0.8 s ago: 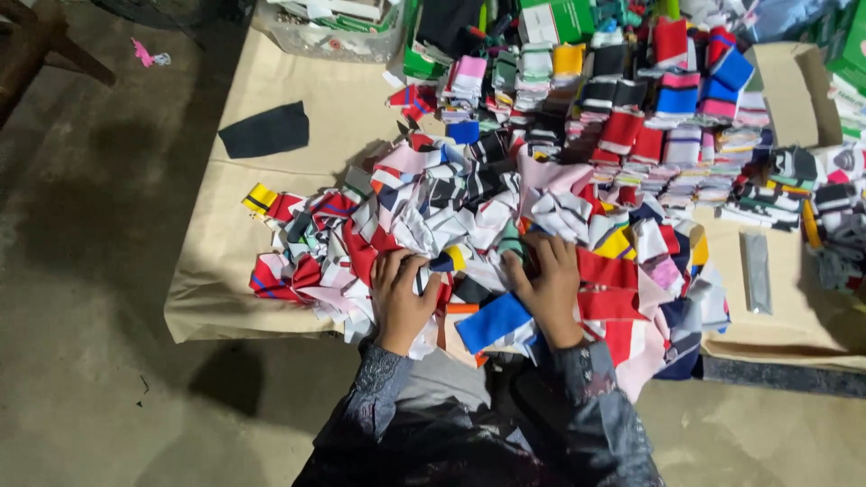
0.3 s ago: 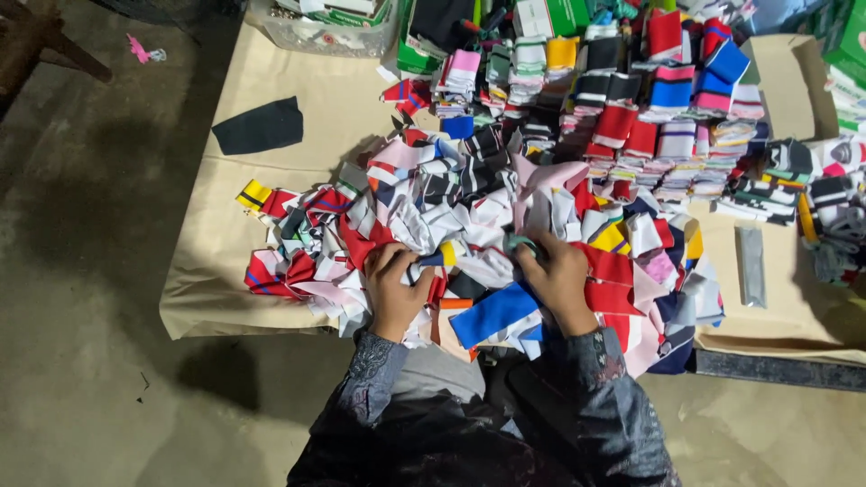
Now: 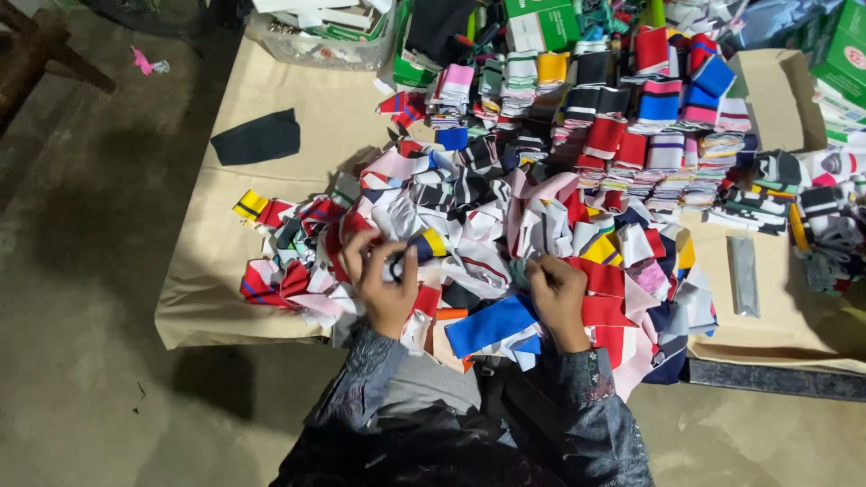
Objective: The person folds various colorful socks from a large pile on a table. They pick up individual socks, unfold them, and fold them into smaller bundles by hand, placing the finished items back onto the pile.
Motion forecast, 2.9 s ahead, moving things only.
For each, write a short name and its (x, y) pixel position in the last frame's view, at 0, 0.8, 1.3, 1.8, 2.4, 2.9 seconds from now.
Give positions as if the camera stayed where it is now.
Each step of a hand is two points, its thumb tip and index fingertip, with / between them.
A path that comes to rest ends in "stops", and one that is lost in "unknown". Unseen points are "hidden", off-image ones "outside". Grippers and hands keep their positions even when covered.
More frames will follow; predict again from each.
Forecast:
long yellow and white sock with navy stripe: hidden (443, 155) (447, 163) (485, 239) (474, 231) (474, 231)
navy sock with yellow end: (425, 246) (443, 259) (443, 259) (443, 259) (443, 259) hidden
pale blue and pink sock: hidden hidden hidden hidden (414, 195) (472, 269)
left hand: (410, 246)/(404, 248) (459, 177)/(458, 171) (453, 176)/(452, 193) (453, 196)/(449, 173) (421, 191)/(421, 190) (529, 318)/(535, 310)

